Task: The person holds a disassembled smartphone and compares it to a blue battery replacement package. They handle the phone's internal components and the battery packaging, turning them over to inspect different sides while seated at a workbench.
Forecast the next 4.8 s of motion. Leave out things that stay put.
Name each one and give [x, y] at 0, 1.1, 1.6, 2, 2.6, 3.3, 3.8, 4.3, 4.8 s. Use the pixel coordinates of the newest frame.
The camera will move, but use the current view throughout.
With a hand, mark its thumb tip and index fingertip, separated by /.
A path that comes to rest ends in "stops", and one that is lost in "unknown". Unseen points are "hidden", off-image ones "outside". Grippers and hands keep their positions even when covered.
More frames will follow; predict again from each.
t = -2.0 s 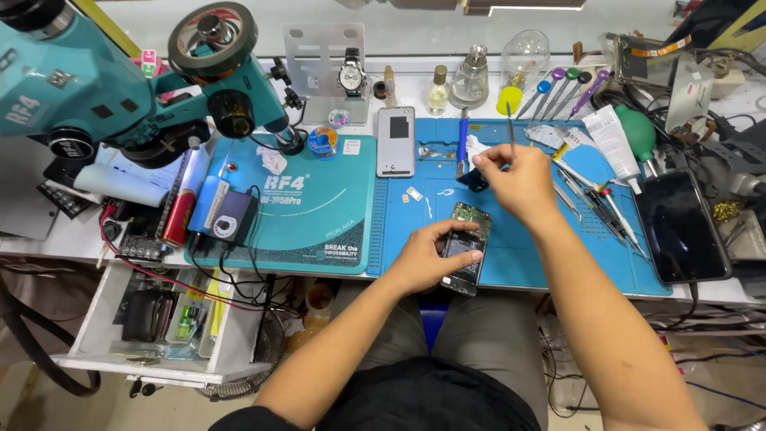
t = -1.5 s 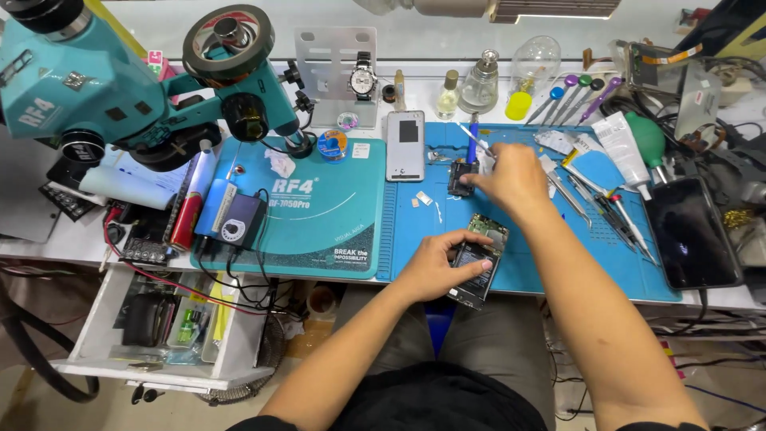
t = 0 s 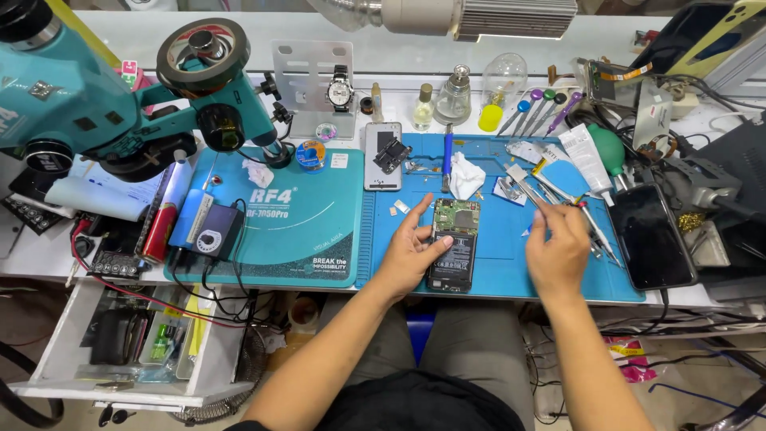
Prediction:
thin metal pry tool: [546, 201] [566, 214] stops
left hand: [445, 239]/[428, 196] [452, 240]/[448, 212] [454, 241]/[449, 209] [454, 240]/[453, 210] [453, 238]/[447, 208] [453, 242]/[447, 206] [451, 240]/[445, 207] [448, 239]/[442, 207] [444, 235]/[437, 202]
right hand: [543, 212]/[538, 204] [517, 231]/[505, 238] [553, 232]/[496, 255] [522, 217]/[480, 242] [470, 238]/[456, 224] [467, 243]/[457, 229] [465, 245]/[453, 242] [466, 247]/[451, 232] [466, 244]/[474, 219]

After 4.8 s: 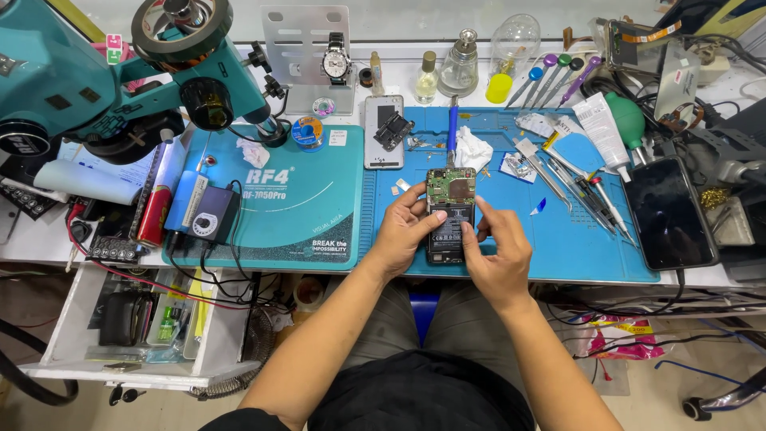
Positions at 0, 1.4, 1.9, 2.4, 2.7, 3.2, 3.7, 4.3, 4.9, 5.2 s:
disassembled smartphone: [450, 217] [449, 214] [449, 213] [437, 198] [435, 195] [431, 191] [428, 196] stops
left hand: [446, 215]/[439, 181] [442, 217]/[436, 180] [440, 214]/[435, 176] [430, 205]/[423, 173] [426, 200]/[422, 173] [422, 197]/[421, 172] [418, 198]/[420, 175] [421, 199]/[420, 176] [426, 201]/[421, 175] [426, 202]/[422, 176]
right hand: [469, 224]/[478, 198] [471, 229]/[482, 203] [474, 229]/[484, 203] [555, 187]/[556, 174] [614, 193]/[607, 178] [531, 201]/[525, 192] [596, 202]/[594, 195] [558, 194]/[556, 188] [588, 202]/[584, 195] [579, 202]/[580, 196]

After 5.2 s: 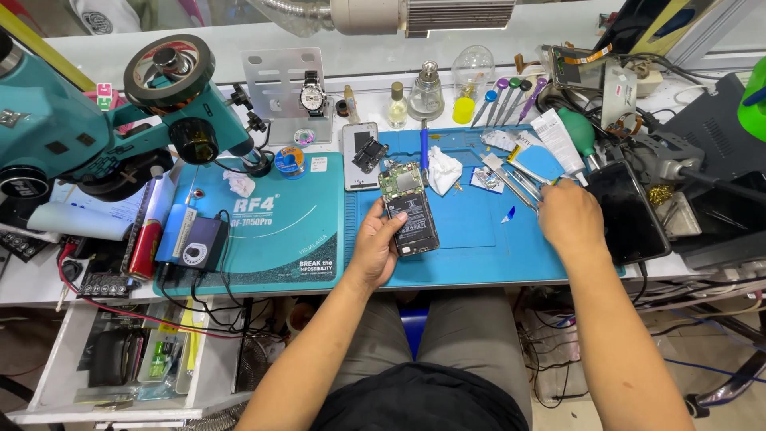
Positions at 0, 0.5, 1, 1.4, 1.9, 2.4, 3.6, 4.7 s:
disassembled smartphone: [409, 210] [411, 207] [427, 210] [414, 213] [413, 215] [405, 214] [414, 213] [431, 219]
thin metal pry tool: hidden [556, 187] [571, 184] [510, 251] [462, 262] [444, 302] [534, 198] [534, 198]
left hand: [404, 214]/[398, 191] [411, 219]/[401, 192] [419, 220]/[419, 195] [383, 207]/[409, 188] [372, 210]/[412, 193] [372, 216]/[418, 207] [388, 211]/[433, 205] [416, 212]/[424, 191]
right hand: [545, 205]/[546, 200] [555, 207]/[555, 210] [572, 188]/[586, 150] [469, 235]/[460, 221] [421, 255]/[421, 253] [402, 269]/[402, 269] [404, 247]/[439, 210] [439, 227]/[438, 204]

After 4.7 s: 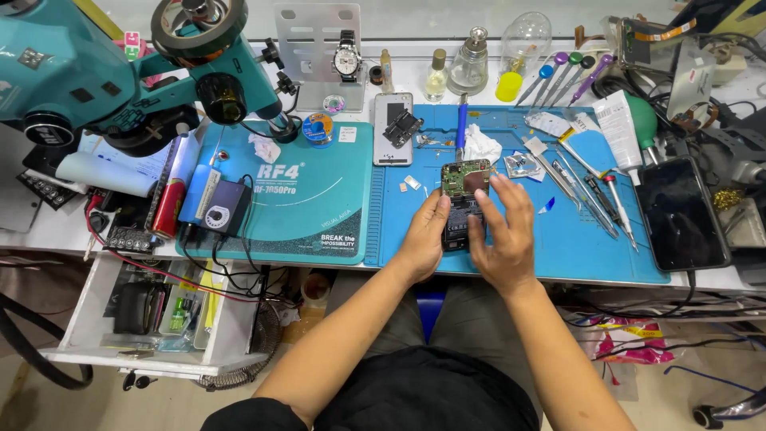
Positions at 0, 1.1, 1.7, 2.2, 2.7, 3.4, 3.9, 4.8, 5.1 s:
left hand: [447, 195]/[458, 173] [445, 192]/[459, 177] [448, 195]/[449, 177] [444, 195]/[449, 178] [450, 198]/[450, 179] [456, 205]/[449, 179] [459, 210]/[455, 180] [469, 214]/[469, 189] [460, 205]/[452, 177]
right hand: [472, 214]/[475, 190] [461, 220]/[461, 193] [448, 232]/[459, 196] [446, 231]/[459, 196] [445, 230]/[459, 196] [448, 231]/[463, 196] [555, 213]/[611, 180] [547, 214]/[577, 184] [449, 222]/[500, 173]

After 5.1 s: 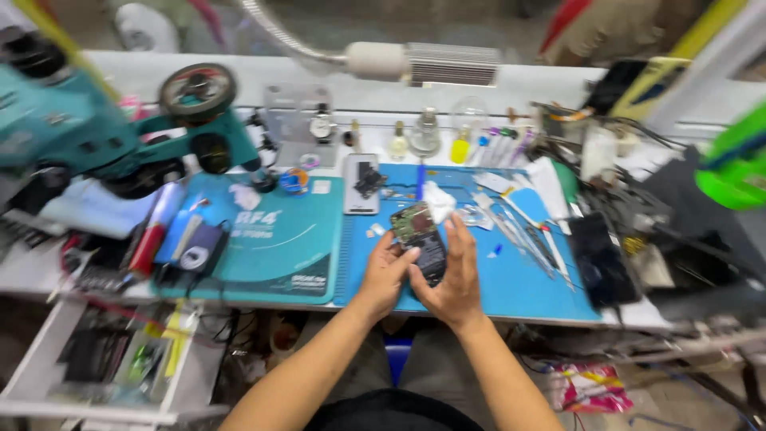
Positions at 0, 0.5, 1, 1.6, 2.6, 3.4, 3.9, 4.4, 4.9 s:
disassembled smartphone: [421, 243] [414, 246] [410, 251] [409, 251] [409, 253] [416, 251] [411, 254] [414, 252] [426, 243]
left hand: [419, 249]/[413, 225] [409, 246]/[409, 226] [400, 242]/[404, 232] [402, 251]/[403, 233] [213, 269]/[201, 251] [111, 202]/[70, 202] [101, 211]/[72, 191] [345, 275]/[328, 249] [391, 250]/[378, 215]
right hand: [408, 263]/[447, 219] [403, 272]/[421, 232] [403, 274]/[421, 235] [405, 274]/[419, 237] [408, 270]/[421, 243] [414, 272]/[426, 237] [410, 271]/[421, 242] [407, 270]/[426, 242] [416, 263]/[443, 234]

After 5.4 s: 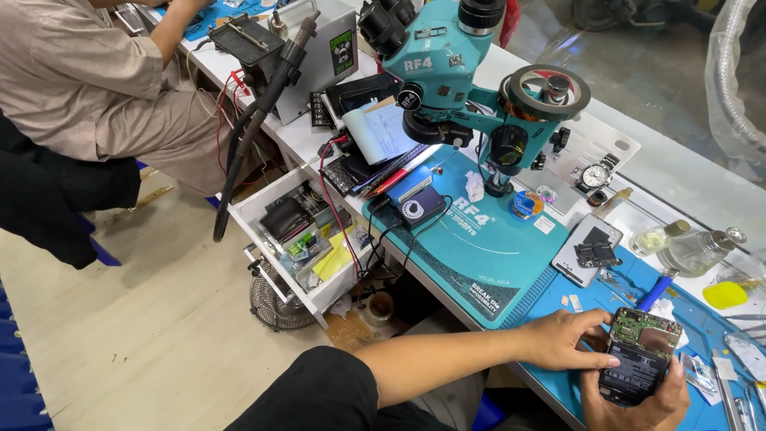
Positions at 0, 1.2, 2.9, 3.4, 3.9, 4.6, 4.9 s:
disassembled smartphone: [638, 357] [616, 330] [651, 367] [608, 327] [579, 300] [615, 331] [621, 334]
left hand: [613, 364]/[614, 338] [603, 328]/[614, 293] unknown
right hand: [605, 358]/[677, 364] [602, 355]/[656, 347] [623, 383]/[678, 379] outside outside [638, 356]/[666, 346] [641, 351]/[668, 341]

